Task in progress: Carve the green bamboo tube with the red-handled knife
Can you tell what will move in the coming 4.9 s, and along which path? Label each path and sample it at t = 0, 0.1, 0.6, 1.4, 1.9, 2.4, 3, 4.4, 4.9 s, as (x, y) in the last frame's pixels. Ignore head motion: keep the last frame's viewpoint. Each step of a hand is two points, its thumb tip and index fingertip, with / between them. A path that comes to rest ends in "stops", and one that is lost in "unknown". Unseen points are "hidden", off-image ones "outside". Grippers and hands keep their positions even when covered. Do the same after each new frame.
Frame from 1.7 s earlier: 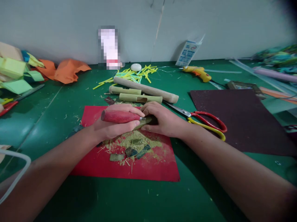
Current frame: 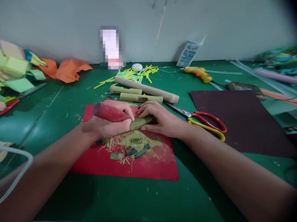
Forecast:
red-handled carving knife: (114, 114) (110, 112) (117, 111) (102, 109) (110, 111) (115, 113) (111, 114) (118, 118) (125, 120)
left hand: (129, 121)/(132, 124) (128, 121)/(128, 124) (135, 112)/(137, 109) (124, 107)/(124, 115) (129, 111)/(128, 118) (135, 110)/(136, 110) (131, 107)/(133, 110) (138, 115)/(136, 120) unknown
right hand: (142, 128)/(144, 122) (141, 128)/(143, 121) (143, 127)/(142, 119) (142, 130)/(139, 122) (138, 133)/(137, 122) (144, 130)/(141, 121) (145, 129)/(147, 122) (141, 128)/(139, 123) (140, 124)/(135, 113)

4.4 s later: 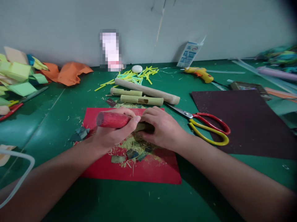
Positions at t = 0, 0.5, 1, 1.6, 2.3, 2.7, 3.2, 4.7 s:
red-handled carving knife: (118, 120) (125, 123) (132, 125) (172, 118) (172, 106) (170, 107) (166, 105) (164, 105)
right hand: (141, 131)/(140, 125) (140, 127)/(135, 115) (137, 128)/(138, 122) (148, 115)/(149, 108) (147, 111)/(149, 118) (146, 113)/(148, 118) (143, 113)/(147, 119) (141, 114)/(148, 120)

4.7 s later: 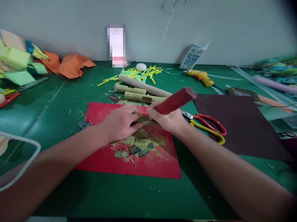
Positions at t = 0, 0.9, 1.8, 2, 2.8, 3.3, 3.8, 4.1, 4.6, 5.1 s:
red-handled carving knife: (171, 104) (175, 105) (178, 102) (176, 105) (175, 111) (172, 115) (174, 108) (164, 111) (171, 108) (175, 107)
dark green bamboo tube: (142, 120) (143, 121) (143, 122) (142, 122) (145, 124) (142, 126) (144, 126) (142, 124) stops
left hand: (142, 123)/(143, 121) (142, 122)/(142, 120) (141, 128)/(143, 119) (141, 129)/(140, 122) (145, 128)/(144, 122) (145, 130)/(142, 126) (144, 130)/(143, 124) (144, 126)/(143, 122) (146, 128)/(140, 124) (146, 128)/(141, 122)
right hand: (147, 110)/(153, 118) (148, 110)/(152, 118) (148, 107)/(154, 115) (148, 107)/(156, 116) (149, 112)/(153, 119) (147, 115)/(157, 122) (150, 113)/(156, 120) (144, 113)/(152, 119) stops

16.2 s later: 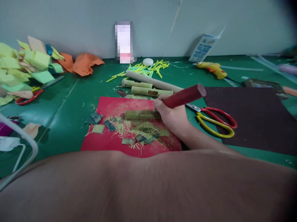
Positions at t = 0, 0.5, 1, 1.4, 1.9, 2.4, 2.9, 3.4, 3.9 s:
red-handled carving knife: (179, 99) (179, 102) (177, 99) (177, 100) (182, 99) (178, 101) (182, 101) (168, 104) (176, 109)
dark green bamboo tube: (142, 115) (142, 115) (142, 115) (146, 110) (149, 117) (148, 117) (149, 117) (146, 116) (145, 115)

